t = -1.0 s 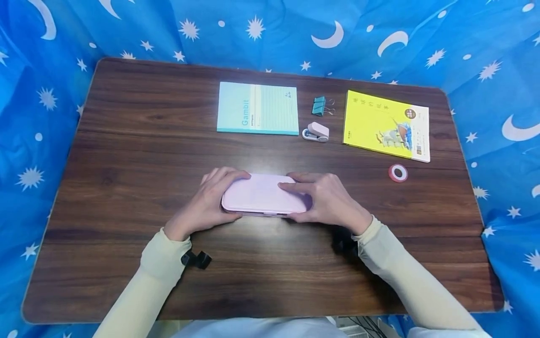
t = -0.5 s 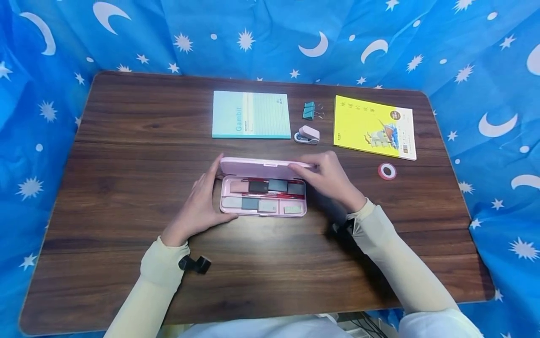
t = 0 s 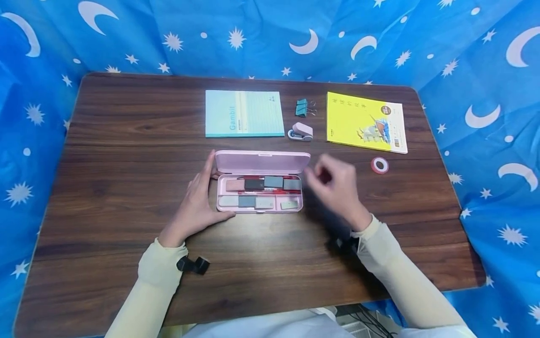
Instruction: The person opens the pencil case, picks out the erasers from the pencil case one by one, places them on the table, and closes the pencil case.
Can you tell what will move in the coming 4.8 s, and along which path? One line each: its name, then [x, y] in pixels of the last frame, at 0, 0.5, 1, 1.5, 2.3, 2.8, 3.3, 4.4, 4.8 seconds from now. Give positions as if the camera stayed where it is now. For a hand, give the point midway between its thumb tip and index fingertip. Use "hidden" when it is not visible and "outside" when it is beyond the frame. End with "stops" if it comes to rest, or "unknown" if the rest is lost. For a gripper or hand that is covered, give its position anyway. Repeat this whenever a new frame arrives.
gray eraser: [292, 184] [292, 184] [304, 179] [337, 179] stops
blue-gray eraser: [273, 182] [273, 182] [273, 182] [273, 182] [273, 182] [274, 180] [296, 178] [311, 177] [311, 178]
right hand: [311, 174] [298, 184] [311, 181] [344, 180] [325, 175] [281, 181] [303, 180] [315, 178] [303, 178]

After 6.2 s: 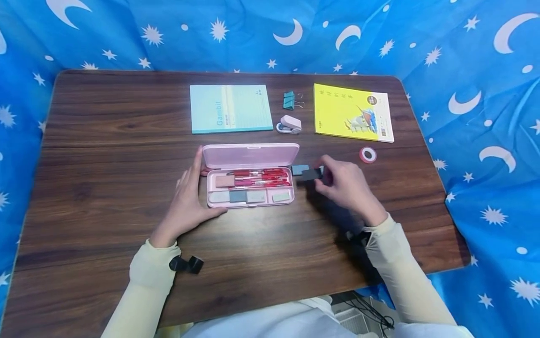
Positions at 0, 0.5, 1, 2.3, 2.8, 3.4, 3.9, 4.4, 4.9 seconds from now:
black eraser: [311, 175] [327, 184] stops
pink eraser: [225, 181] [225, 181] [225, 181] [227, 180] [301, 180] [303, 182] [303, 182] hidden hidden
right hand: [319, 175] [334, 184] [335, 181] [238, 181] [307, 180] [309, 183] [310, 182] [289, 193] [288, 196]

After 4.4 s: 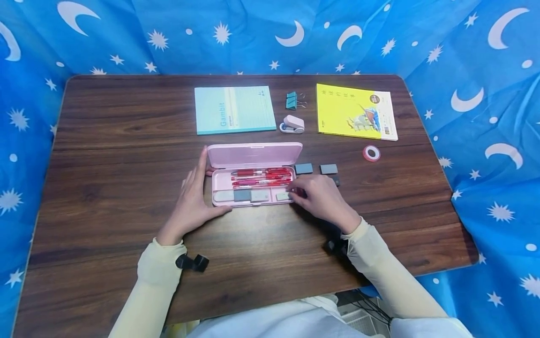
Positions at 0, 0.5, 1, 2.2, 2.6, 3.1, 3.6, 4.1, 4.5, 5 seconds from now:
small pale green eraser: [284, 196] [284, 197] [286, 196] [334, 196] stops
off-white eraser: [260, 195] [260, 195] [260, 195] [260, 195] [260, 195] [260, 195] [259, 195] [259, 196] [262, 196] [309, 194]
right hand: [293, 192] [292, 195] [298, 194] [342, 193] [321, 189] [270, 194] [270, 195] [268, 196] [276, 194] [320, 190]

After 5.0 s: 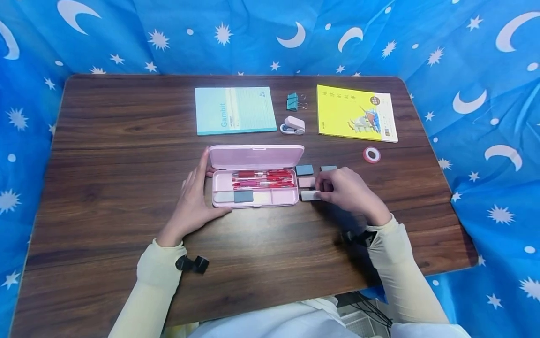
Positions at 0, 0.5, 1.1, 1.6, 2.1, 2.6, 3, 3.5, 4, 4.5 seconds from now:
blue-gray eraser: [243, 196] [243, 196] [243, 196] [243, 196] [243, 196] [242, 195] [281, 195] [334, 211] stops
right hand: [321, 192] [320, 192] [314, 190] [257, 197] [254, 195] [251, 195] [291, 196] [343, 209] stops

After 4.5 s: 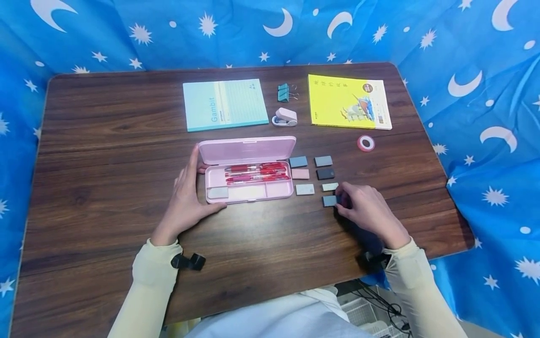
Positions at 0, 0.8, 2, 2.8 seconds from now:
right hand: [340, 200] [240, 197] [225, 197] unknown

